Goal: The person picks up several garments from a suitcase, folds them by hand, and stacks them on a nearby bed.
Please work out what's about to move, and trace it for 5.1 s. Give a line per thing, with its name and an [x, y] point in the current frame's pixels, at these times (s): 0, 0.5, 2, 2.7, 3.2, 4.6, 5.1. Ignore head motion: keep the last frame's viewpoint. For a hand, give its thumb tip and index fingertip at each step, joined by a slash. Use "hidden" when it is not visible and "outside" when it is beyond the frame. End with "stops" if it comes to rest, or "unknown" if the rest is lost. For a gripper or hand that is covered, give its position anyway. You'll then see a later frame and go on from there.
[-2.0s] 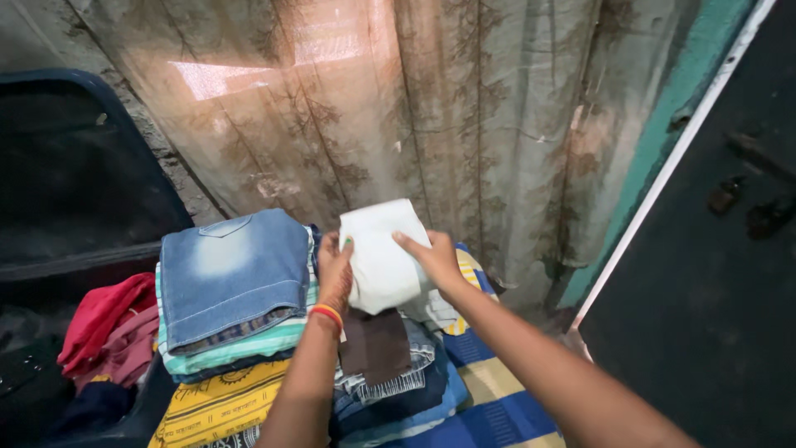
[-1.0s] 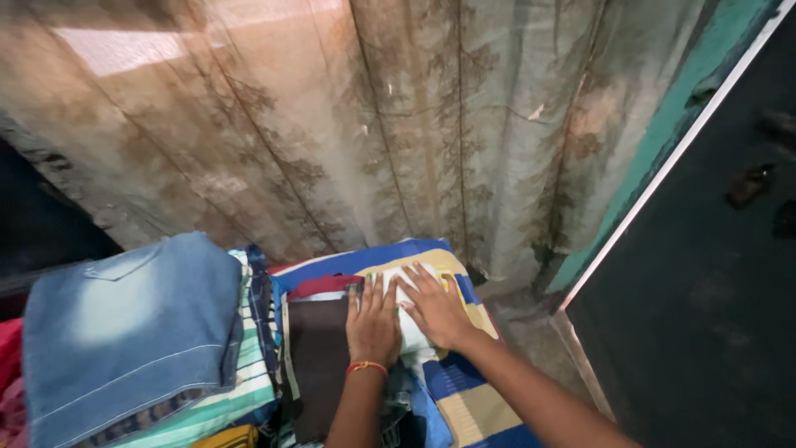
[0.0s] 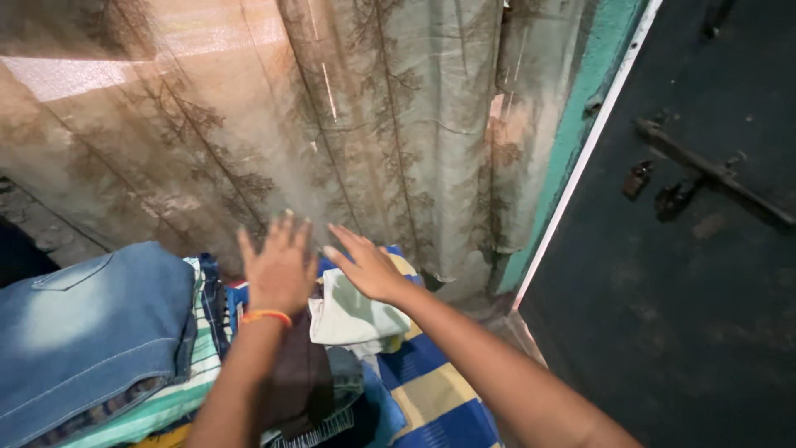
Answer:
left hand: [313, 258]/[306, 225] outside/[61, 218] outside outside outside outside outside
right hand: [332, 256]/[336, 228] [169, 207]/[119, 218] outside [38, 442]/[35, 409] outside outside outside

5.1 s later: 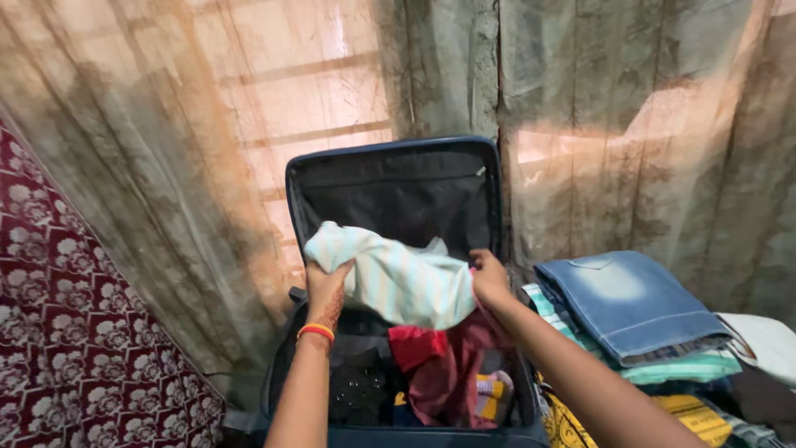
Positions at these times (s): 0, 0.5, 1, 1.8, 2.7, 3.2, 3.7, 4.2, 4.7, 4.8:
pale blue and cream striped pants: [398, 276] [402, 343] [382, 338] [401, 325] [411, 316] [381, 303] [368, 241] [385, 224] [399, 317] [415, 343]
dusty pink garment: [450, 367] [498, 406] stops
left hand: [348, 253]/[329, 232] [371, 278]/[354, 246] [372, 302]/[378, 286] [339, 220]/[341, 199] [401, 229]/[341, 188] [259, 211]/[262, 217] [253, 237]/[237, 234] [272, 197]/[247, 191] [282, 266]/[303, 257] [336, 288]/[323, 271]
right hand: [460, 263]/[466, 256] [388, 307]/[386, 225] [404, 281]/[404, 266] [395, 236]/[392, 227] [391, 188]/[412, 179] [425, 279]/[428, 250] [415, 148]/[401, 137] [427, 101]/[415, 108] [430, 239]/[426, 217] [420, 263]/[415, 247]

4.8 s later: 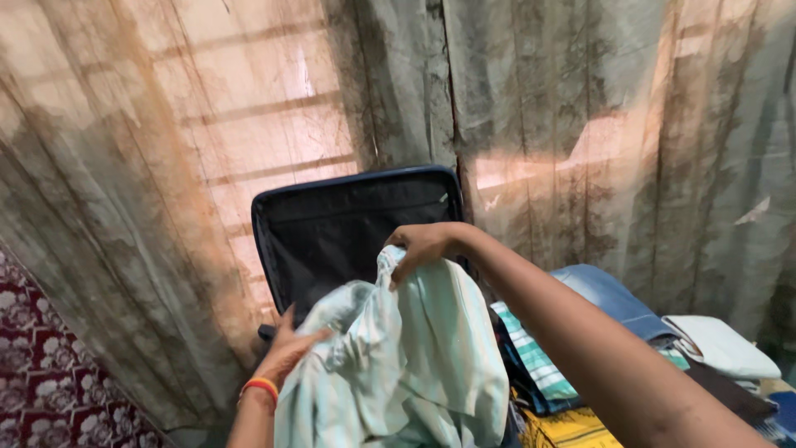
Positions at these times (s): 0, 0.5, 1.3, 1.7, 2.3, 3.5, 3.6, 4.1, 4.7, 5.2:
pale blue and cream striped pants: [398, 361] [394, 349] [382, 333] [372, 335] [385, 341] [355, 312] [374, 329] [386, 333] [363, 291] [351, 255]
left hand: [316, 315]/[301, 300] [383, 386]/[381, 377] [281, 262]/[278, 249] [297, 239]/[293, 222] [341, 247]/[338, 245] [250, 206]/[242, 232] [302, 197]/[299, 213] [328, 221]/[315, 197] [270, 195]/[274, 179] [278, 183]/[300, 178]
right hand: [397, 281]/[390, 267] [368, 285]/[349, 274] [419, 234]/[418, 220] [370, 256]/[345, 249] [367, 242]/[378, 230] [368, 191]/[374, 190] [342, 204]/[347, 201] [352, 198]/[323, 200] [370, 213]/[362, 206] [361, 165]/[356, 124]

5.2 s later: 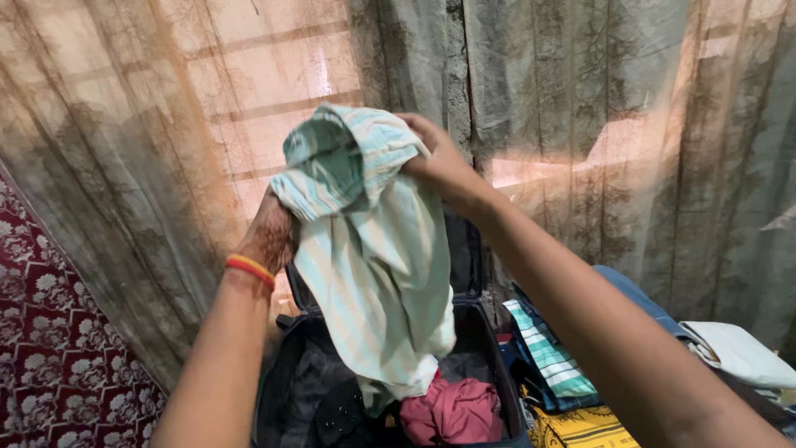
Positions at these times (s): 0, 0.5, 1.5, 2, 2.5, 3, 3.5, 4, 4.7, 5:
pale blue and cream striped pants: [373, 249] [366, 235] [383, 314] [376, 295] [341, 280] [375, 308] [384, 314] [373, 282] [387, 302] [373, 254]
left hand: [307, 177]/[327, 173] [279, 163]/[278, 165] [357, 219]/[368, 228] [303, 219]/[299, 222] [307, 216]/[280, 172] [319, 203]/[331, 201] [324, 209]/[298, 224] [293, 178]/[292, 182] [305, 221]/[303, 218] [292, 181]/[291, 176]
right hand: [387, 161]/[383, 123] [391, 184]/[379, 186] [376, 242]/[372, 238] [429, 209]/[421, 213] [412, 192]/[409, 190] [393, 198]/[394, 192] [424, 209]/[431, 198] [408, 173]/[408, 164] [399, 225]/[421, 193] [393, 181]/[416, 152]

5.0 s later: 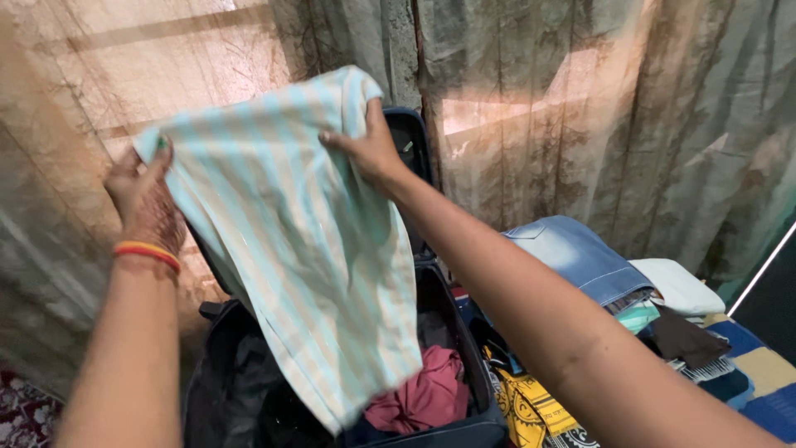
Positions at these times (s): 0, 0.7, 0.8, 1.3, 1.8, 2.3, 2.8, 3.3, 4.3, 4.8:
pale blue and cream striped pants: [305, 236] [370, 366] [374, 366] [370, 370] [369, 359] [365, 370] [381, 379] [377, 341] [370, 345] [394, 351]
left hand: [168, 145]/[166, 137] [306, 339]/[310, 334] [317, 343]/[317, 340] [313, 356]/[302, 355] [355, 355]/[340, 330] [337, 353]/[312, 343] [341, 358]/[344, 366] [319, 319]/[332, 318] [313, 320]/[342, 312] [333, 321]/[362, 316]
right hand: [320, 139]/[347, 96] [387, 324]/[402, 301] [390, 326]/[412, 302] [383, 313]/[403, 294] [361, 347]/[355, 318] [388, 320]/[404, 319] [397, 336]/[402, 344] [401, 300]/[396, 308] [400, 298]/[381, 304] [424, 295]/[401, 307]

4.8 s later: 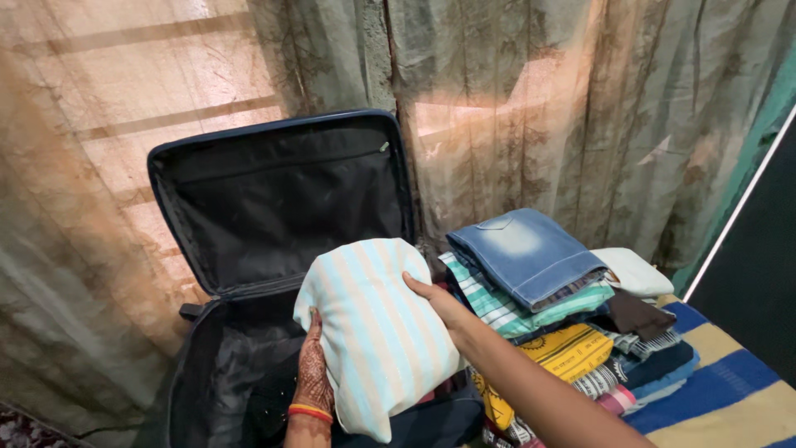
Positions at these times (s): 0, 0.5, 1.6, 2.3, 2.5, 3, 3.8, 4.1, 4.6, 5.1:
pale blue and cream striped pants: [377, 330] [400, 341] [565, 290] [494, 256] [490, 244] [521, 245] [516, 255] [512, 244] [518, 250] [514, 259]
left hand: [318, 306]/[345, 302] [346, 311]/[371, 308] [507, 264]/[508, 267] [429, 233]/[427, 245] [430, 227]/[431, 237] [500, 224]/[482, 200] [468, 239]/[453, 236] [448, 235]/[452, 232] [470, 221]/[443, 208] [494, 232]/[473, 216]
right hand: [402, 275]/[381, 289] [442, 299]/[423, 312] [591, 245]/[567, 256] [526, 224]/[516, 229] [524, 217]/[517, 219] [511, 218]/[510, 189] [525, 226]/[535, 224] [532, 204]/[524, 209] [539, 194]/[540, 180] [512, 226]/[497, 213]

